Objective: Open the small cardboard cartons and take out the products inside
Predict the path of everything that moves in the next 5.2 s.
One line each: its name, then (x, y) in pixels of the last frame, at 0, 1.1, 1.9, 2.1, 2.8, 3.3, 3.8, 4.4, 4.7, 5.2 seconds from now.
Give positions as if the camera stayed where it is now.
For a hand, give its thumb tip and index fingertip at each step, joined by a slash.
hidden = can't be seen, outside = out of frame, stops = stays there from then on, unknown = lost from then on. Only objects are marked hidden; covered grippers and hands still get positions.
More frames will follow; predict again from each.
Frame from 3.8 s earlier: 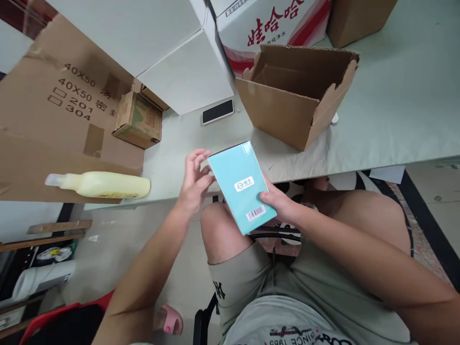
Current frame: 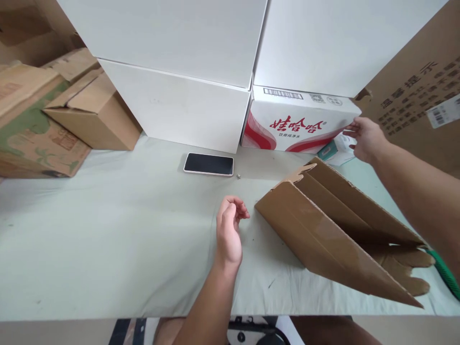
small brown cardboard carton: (339, 230) (339, 230) (442, 199) (406, 181) (385, 149) (378, 153) (362, 121) (341, 151) stops
small brown cardboard carton: (97, 113) (97, 113) (97, 113) (97, 113) (97, 113) (97, 113) (97, 113) (97, 113) (97, 113) (44, 157)
left hand: (233, 201)/(239, 208) (235, 212)/(238, 215) (251, 212)/(253, 214) (253, 211)/(254, 215) (254, 206)/(255, 211) (258, 212)/(259, 223) (251, 206)/(257, 219) (160, 239)/(181, 249) (101, 251)/(124, 260) (63, 263)/(88, 276)
right hand: (352, 121)/(353, 126) (375, 304)/(394, 299) outside (437, 201)/outside (404, 153)/(410, 151) (376, 177)/(376, 177) (352, 136)/(363, 116) (254, 143)/(247, 127) (91, 155)/(78, 131) (119, 170)/(104, 144)

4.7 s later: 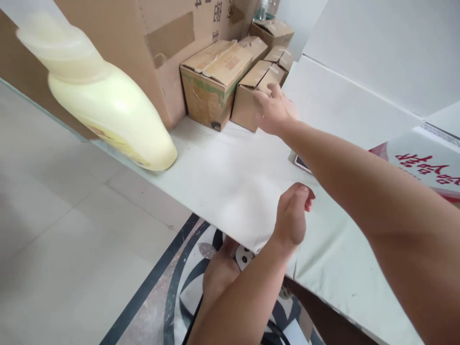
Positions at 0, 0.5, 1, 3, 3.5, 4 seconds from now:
small brown cardboard carton: (257, 94) (262, 108) (359, 256) (391, 289) (388, 288) (386, 286)
left hand: (304, 188)/(311, 201) (297, 184)/(302, 199) (333, 199)/(335, 199) (411, 232)/(394, 231) (412, 232)/(390, 228) (412, 231)/(391, 227)
right hand: (259, 118)/(257, 96) (274, 136)/(272, 113) (414, 310)/(415, 300) unknown

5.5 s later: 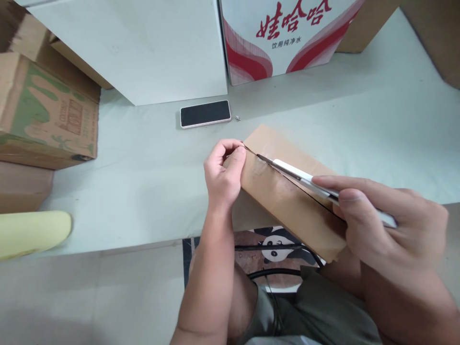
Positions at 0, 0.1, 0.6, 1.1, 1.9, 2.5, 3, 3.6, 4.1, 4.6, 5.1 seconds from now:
small brown cardboard carton: (295, 190) (295, 190) (293, 191) (301, 192) (323, 194) (311, 167) (321, 178) (323, 204) (318, 195) (353, 149) (339, 141)
white utility knife: (323, 190) (322, 189) (336, 196) (459, 137) (346, 141) stops
yellow snack box: hidden hidden hidden hidden (316, 194) (309, 184) (308, 199) (289, 213) (294, 169) (279, 55) (407, 195)
left hand: (247, 144)/(243, 151) (248, 144)/(243, 151) (246, 143)/(241, 150) (238, 141)/(238, 156) (249, 154)/(251, 172) (250, 164)/(274, 166) (233, 168)/(245, 180) (307, 228)/(312, 191) (325, 197)/(316, 170) unknown
right hand: (330, 191)/(308, 188) (327, 191)/(307, 188) (343, 191)/(316, 192) outside/(453, 145) (426, 160)/(408, 171) (379, 185)/(346, 178) (420, 223)/(376, 194) (403, 239)/(352, 209) (343, 240)/(361, 192) (341, 192)/(389, 154) outside

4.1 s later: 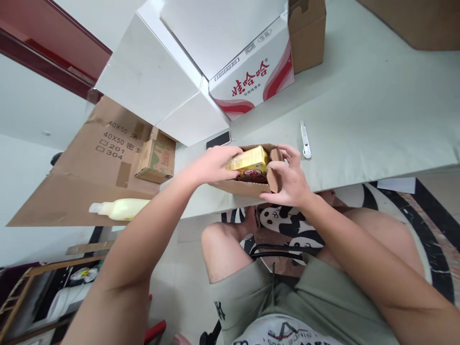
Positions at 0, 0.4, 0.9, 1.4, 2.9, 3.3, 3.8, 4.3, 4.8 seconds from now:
small brown cardboard carton: (248, 174) (270, 146) (257, 144) (257, 144) (257, 144) (257, 144) (275, 101) (304, 56) (290, 48)
yellow snack box: (248, 164) (207, 125) (236, 164) (214, 92) (292, 60) (264, 76) (264, 76) (264, 76) hidden
left hand: (237, 173)/(243, 162) (194, 138)/(186, 127) (206, 176)/(219, 161) (193, 86)/(202, 101) (217, 147)/(226, 152) (212, 156)/(221, 160) (204, 160)/(212, 165) (207, 158)/(216, 163) (201, 158)/(213, 163)
right hand: (257, 196)/(264, 169) (260, 171)/(280, 146) (241, 190)/(254, 173) (214, 76)/(224, 78) (309, 75)/(316, 56) (282, 182)/(304, 127) (292, 141)/(353, 76) (310, 81)/(376, 13) unknown

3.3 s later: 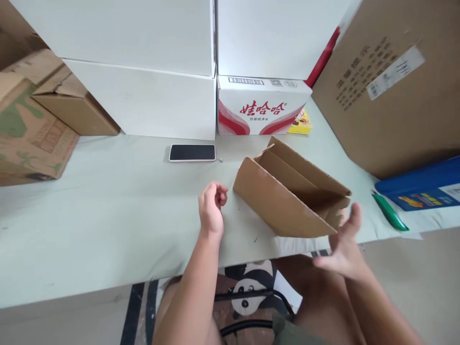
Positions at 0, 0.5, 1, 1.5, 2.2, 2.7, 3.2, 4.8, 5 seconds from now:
small brown cardboard carton: (291, 190) (347, 163) (326, 128) (307, 117) stops
white utility knife: (301, 195) (301, 195) (301, 195) (301, 195) (301, 195) (301, 195) (301, 195) (318, 282) (292, 267)
small brown cardboard carton: (78, 105) (78, 105) (78, 105) (78, 105) (72, 111) (71, 119) (152, 208) (269, 225) (269, 222)
left hand: (214, 184)/(223, 193) (200, 188)/(211, 199) (202, 184)/(214, 195) (195, 182)/(211, 194) (88, 217)/(113, 220) (68, 225)/(98, 227) (67, 222)/(63, 219) (216, 206)/(218, 198) (216, 207)/(219, 199)
right hand: (303, 244)/(353, 198) (328, 203)/(411, 179) (317, 147)/(367, 133) unknown

